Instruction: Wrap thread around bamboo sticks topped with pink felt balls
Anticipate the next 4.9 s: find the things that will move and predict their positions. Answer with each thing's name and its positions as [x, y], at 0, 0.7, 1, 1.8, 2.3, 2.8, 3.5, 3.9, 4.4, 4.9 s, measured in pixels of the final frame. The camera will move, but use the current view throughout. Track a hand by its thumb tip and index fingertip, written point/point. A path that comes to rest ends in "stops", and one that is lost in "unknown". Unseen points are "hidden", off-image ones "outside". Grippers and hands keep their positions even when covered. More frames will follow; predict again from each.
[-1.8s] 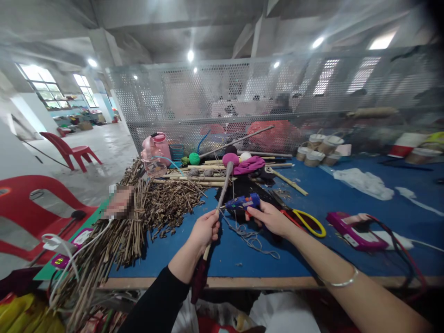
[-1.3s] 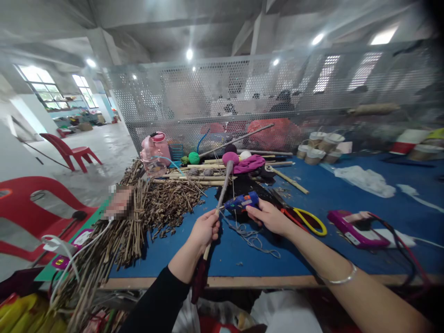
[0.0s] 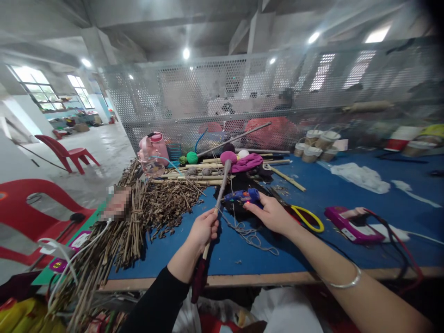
blue hot glue gun: [248, 196] [286, 176] [290, 180] [302, 175] [297, 176] stops
left hand: [221, 212]/[220, 211] [221, 211]/[219, 210] [221, 211]/[219, 210] [220, 212]/[219, 210] [220, 213]/[220, 211] [221, 211]/[223, 213] [219, 211]/[218, 217] [216, 210]/[218, 217] stops
right hand: [246, 203]/[244, 199] [286, 183]/[286, 172] [291, 187]/[296, 175] [301, 182]/[313, 169] [301, 184]/[304, 170] [221, 206]/[220, 204] [222, 211]/[225, 212] stops

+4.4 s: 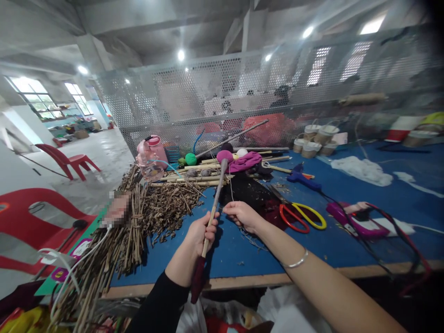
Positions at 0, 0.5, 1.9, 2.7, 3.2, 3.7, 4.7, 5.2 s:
bamboo stick with pink felt ball: [212, 219] [215, 219] [213, 217] [219, 207] [218, 211] stops
left hand: [211, 211]/[218, 215] [214, 213]/[220, 216] [214, 213]/[216, 217] [223, 205]/[228, 211] [220, 206]/[221, 210] stops
right hand: [223, 211]/[226, 212] [222, 210]/[226, 212] [223, 210]/[226, 212] [222, 202]/[226, 205] stops

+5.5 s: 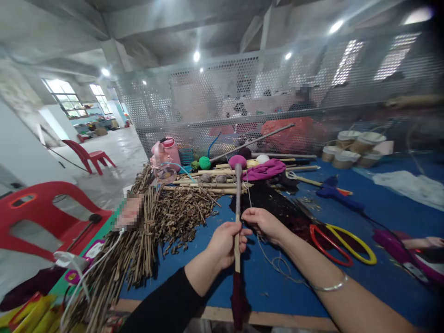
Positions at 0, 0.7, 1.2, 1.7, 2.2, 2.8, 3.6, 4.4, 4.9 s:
bamboo stick with pink felt ball: [237, 228] [228, 230] [234, 233] [236, 234] [234, 232] [237, 237] [235, 239] [238, 242] [237, 243]
grey thread: [274, 260] [266, 257] [269, 259] [269, 261] [271, 261] [272, 263] [265, 261] stops
left hand: [240, 224]/[240, 226] [231, 222]/[229, 229] [233, 228]/[240, 232] [238, 229]/[240, 232] [233, 230]/[236, 230] [236, 231]/[243, 235] [241, 237]/[239, 238] [238, 240]/[240, 240] unknown
right hand: [242, 217]/[246, 220] [239, 223]/[240, 225] [241, 224]/[241, 226] [241, 224]/[242, 226] [241, 224]/[243, 226] [239, 224]/[242, 227] [241, 223]/[245, 227] [244, 226]/[254, 230] [241, 231]/[247, 232]

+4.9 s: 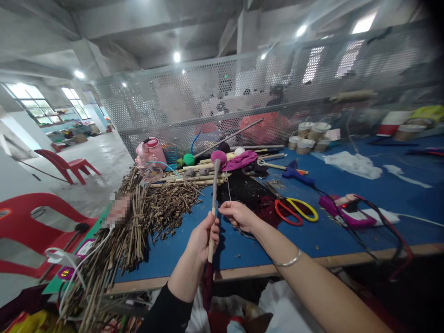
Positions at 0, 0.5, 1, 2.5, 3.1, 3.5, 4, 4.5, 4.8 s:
grey thread: [239, 230] [238, 230] [238, 230] [239, 228] [240, 228] [238, 228] [237, 225] [236, 227] [234, 223]
right hand: [218, 210]/[224, 210] [219, 211]/[224, 210] [219, 212]/[222, 212] [220, 215]/[216, 196] [220, 215]/[216, 196] [220, 215]/[215, 196] [220, 211]/[220, 195] [218, 211]/[218, 204] [217, 212]/[221, 214]

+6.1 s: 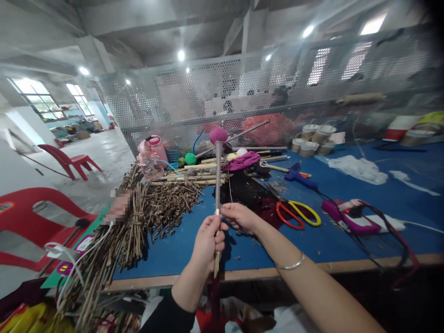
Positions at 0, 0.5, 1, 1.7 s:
bamboo stick with pink felt ball: [217, 215] [208, 210] [206, 216] [201, 229]
grey thread: [233, 217] [234, 228] [243, 227] [242, 227]
left hand: [221, 216]/[219, 219] [216, 210]/[217, 213] [212, 215]/[211, 231] [207, 229]/[204, 244]
right hand: [219, 210]/[221, 216] [216, 215]/[221, 217] [224, 174]/[223, 163] [231, 136]/[232, 134]

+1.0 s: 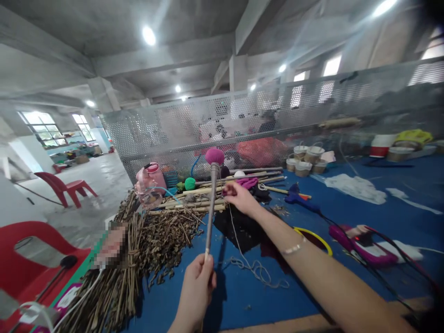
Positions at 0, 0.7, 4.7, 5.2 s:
bamboo stick with pink felt ball: [207, 254] [203, 271] [212, 232] [211, 223]
grey thread: [248, 265] [247, 265] [240, 267] [241, 261]
left hand: [214, 254]/[214, 274] [209, 271]/[207, 289] [219, 232]/[220, 249] [218, 223]/[217, 233]
right hand: [223, 202]/[221, 191] [227, 164]/[227, 161] [215, 209]/[203, 219] [223, 213]/[217, 206]

